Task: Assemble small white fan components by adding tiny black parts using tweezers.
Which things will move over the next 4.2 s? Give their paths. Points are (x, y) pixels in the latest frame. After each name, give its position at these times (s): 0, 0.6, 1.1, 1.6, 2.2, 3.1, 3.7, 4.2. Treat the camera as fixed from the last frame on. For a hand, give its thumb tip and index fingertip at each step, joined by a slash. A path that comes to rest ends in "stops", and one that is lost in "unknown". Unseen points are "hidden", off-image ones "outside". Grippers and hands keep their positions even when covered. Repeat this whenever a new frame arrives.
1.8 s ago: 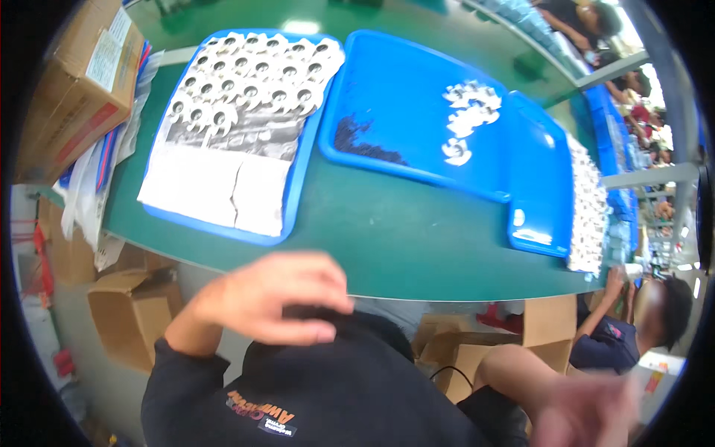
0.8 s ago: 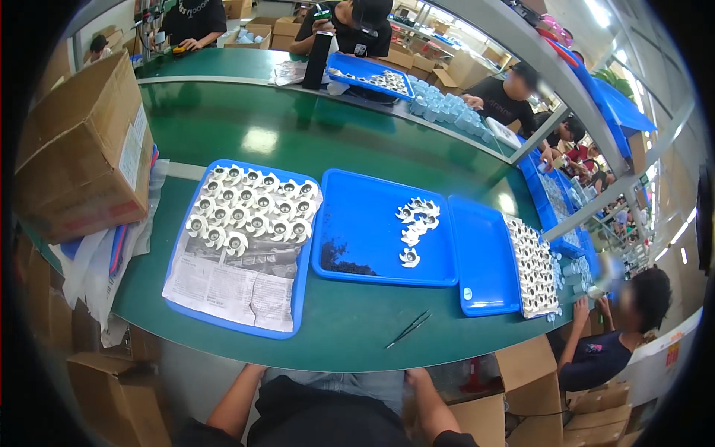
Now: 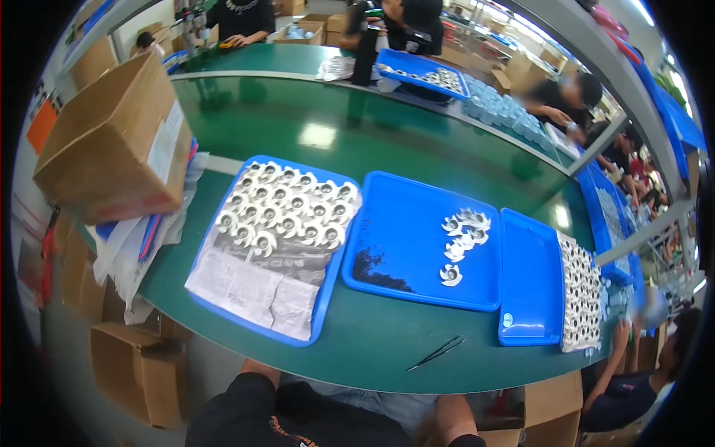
black tweezers: (436, 353) (436, 353) (436, 353) (425, 359) (451, 298) (426, 279) (419, 282) (420, 285)
white plastic fan impeller: (452, 225) (452, 225) (452, 225) (452, 214) (401, 342) (381, 328) (383, 322) (384, 321)
left hand: (300, 301)/(297, 299) (295, 345)/(293, 341) (383, 335)/(400, 324) (479, 224)/(472, 202) (392, 357)/(403, 335) (371, 343)/(376, 319) stops
right hand: (414, 346)/(411, 344) (417, 343)/(415, 338) (415, 431)/(410, 417) (444, 360)/(439, 349) (441, 295)/(445, 291) (410, 280)/(417, 270) (405, 280)/(411, 277) (408, 289)/(408, 277)

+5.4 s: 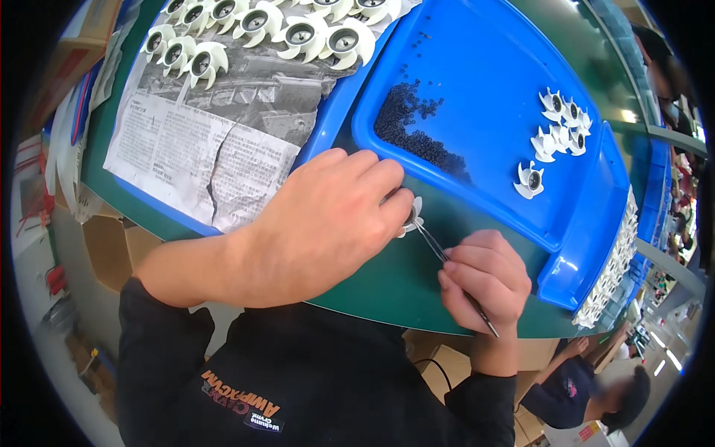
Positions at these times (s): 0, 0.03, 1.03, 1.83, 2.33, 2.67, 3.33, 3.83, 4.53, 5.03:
black tweezers: (456, 278) (453, 278) (446, 270) (442, 275) (499, 288) (490, 276) (592, 263) (500, 229) (500, 224) (464, 275)
white plastic fan impeller: (407, 215) (407, 215) (406, 215) (406, 216) (360, 187) (258, 76) (252, 69) stops
white plastic fan impeller: (530, 180) (530, 180) (530, 180) (530, 180) (530, 180) (530, 180) (549, 145) (394, 236) (403, 211) (407, 212)
left hand: (378, 232)/(397, 204) (380, 232)/(398, 204) (381, 231)/(392, 203) (379, 231)/(394, 202) (344, 210)/(347, 167) (246, 101)/(237, 70) (512, 175)/(527, 166) (364, 263)/(391, 226) (379, 236)/(396, 202) (382, 237)/(395, 202)
right hand: (441, 270)/(451, 266) (434, 270)/(444, 266) (427, 263)/(436, 259) (423, 264)/(428, 256) (483, 284)/(496, 278) (472, 266)/(484, 262) (592, 243)/(599, 250) (483, 213)/(496, 218) (484, 206)/(493, 208) (445, 264)/(459, 264)

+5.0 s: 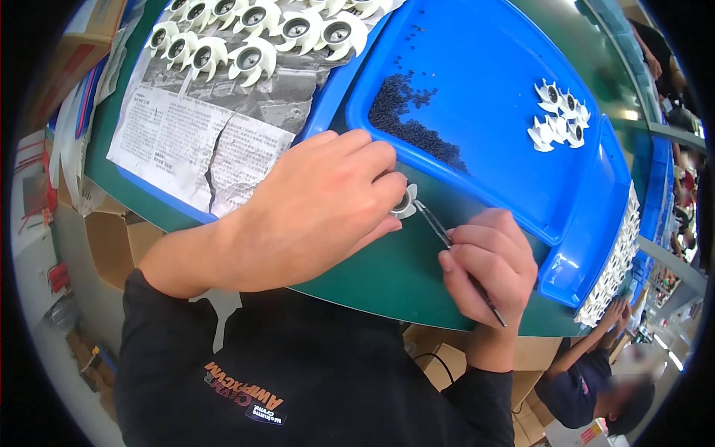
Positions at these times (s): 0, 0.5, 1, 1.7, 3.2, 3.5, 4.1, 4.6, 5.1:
black tweezers: (460, 263) (444, 259) (443, 260) (439, 260) (487, 273) (494, 266) (514, 259) (521, 227) (504, 212)
white plastic fan impeller: (401, 199) (400, 200) (401, 200) (400, 201) (306, 79) (287, 79) (284, 80) (285, 72) (285, 72)
white plastic fan impeller: (542, 134) (542, 134) (542, 134) (542, 134) (542, 134) (542, 134) (542, 134) (519, 140) (474, 152)
left hand: (378, 225)/(389, 190) (377, 223)/(388, 190) (379, 223)/(387, 188) (376, 221)/(388, 189) (297, 104)/(297, 63) (282, 95)/(275, 65) (273, 105)/(277, 50) (528, 142)/(545, 129) (444, 152)/(499, 133)
right hand: (441, 252)/(455, 250) (421, 250)/(433, 250) (419, 251)/(433, 250) (416, 251)/(426, 250) (470, 261)/(485, 262) (476, 253)/(492, 254) (498, 242)/(513, 247) (502, 211)/(516, 215) (489, 204)/(502, 206)

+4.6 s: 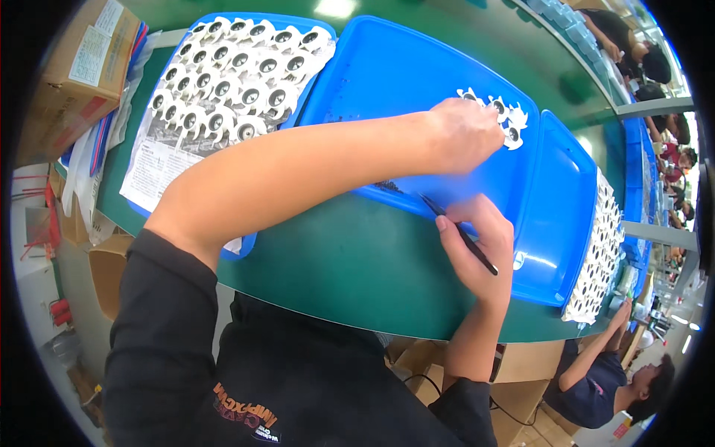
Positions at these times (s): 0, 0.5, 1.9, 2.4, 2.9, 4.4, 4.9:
black tweezers: (460, 234) (442, 222) (395, 264) hidden hidden (432, 267) (422, 260)
white plastic fan impeller: (435, 156) (380, 172) (352, 221) (353, 218) hidden (306, 157) (282, 137)
left hand: (469, 159)/(484, 143) (362, 177)/(404, 153) (334, 244)/(341, 212) (337, 240)/(341, 211) unknown
right hand: (441, 222)/(452, 223) (428, 218)/(439, 218) (376, 258)/(383, 257) unknown

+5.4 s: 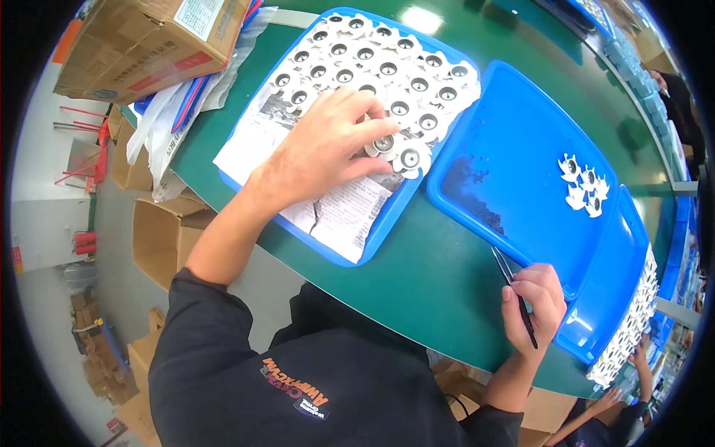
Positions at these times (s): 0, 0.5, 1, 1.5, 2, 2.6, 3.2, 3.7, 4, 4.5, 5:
black tweezers: (515, 296) (518, 299) (519, 300) (529, 288) (508, 271) (520, 256) (528, 258) (536, 261) (540, 262) (522, 261) (528, 287)
white plastic fan impeller: (570, 168) (570, 168) (570, 168) (570, 168) (475, 180) (431, 257) (442, 267) (453, 278) (462, 267) (457, 270) (465, 264)
left hand: (377, 166)/(390, 131) (302, 120)/(305, 86) (317, 139)/(326, 93) (540, 172)/(559, 149) (434, 179)/(473, 152) (409, 261)/(434, 247) (424, 262)/(449, 252) (428, 283)/(453, 270) (431, 278)/(464, 270) (433, 282)/(460, 273) (439, 280)/(466, 257)
right hand: (503, 288)/(514, 288) (505, 291)/(517, 290) (506, 293)/(518, 291) (516, 275)/(525, 278) (501, 254)/(511, 259) (508, 247)/(516, 247) (514, 242)/(523, 244) (523, 264)/(532, 262) (526, 250)/(535, 254) (509, 251)/(519, 254) (517, 274)/(526, 277)

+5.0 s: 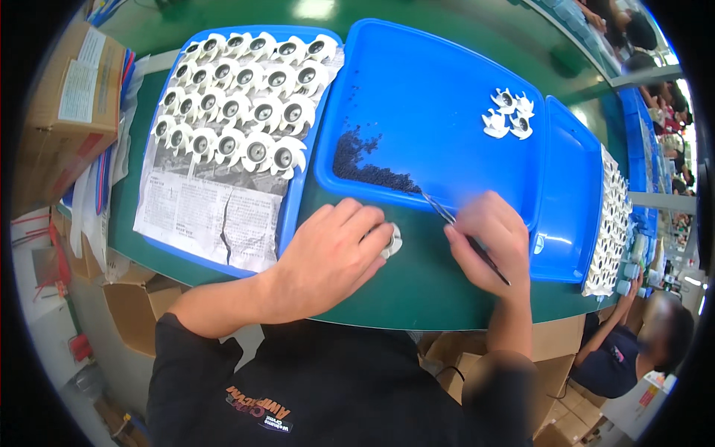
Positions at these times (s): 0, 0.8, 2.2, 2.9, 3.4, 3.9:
black tweezers: (466, 239) (431, 276) (432, 269) (433, 273) (478, 259) (446, 234)
white plastic fan impeller: (388, 239) (385, 242) (386, 231) (388, 230) (153, 164) hidden
left hand: (373, 263)/(388, 231) (376, 259)/(378, 235) (370, 247)/(376, 225) (372, 245)/(379, 223) (164, 173)/(150, 166) (254, 103)/(258, 77)
right hand: (449, 230)/(459, 231) (412, 273)/(419, 273) (413, 265)/(423, 264) (412, 266)/(418, 264) (464, 254)/(474, 255) (432, 224)/(444, 227)

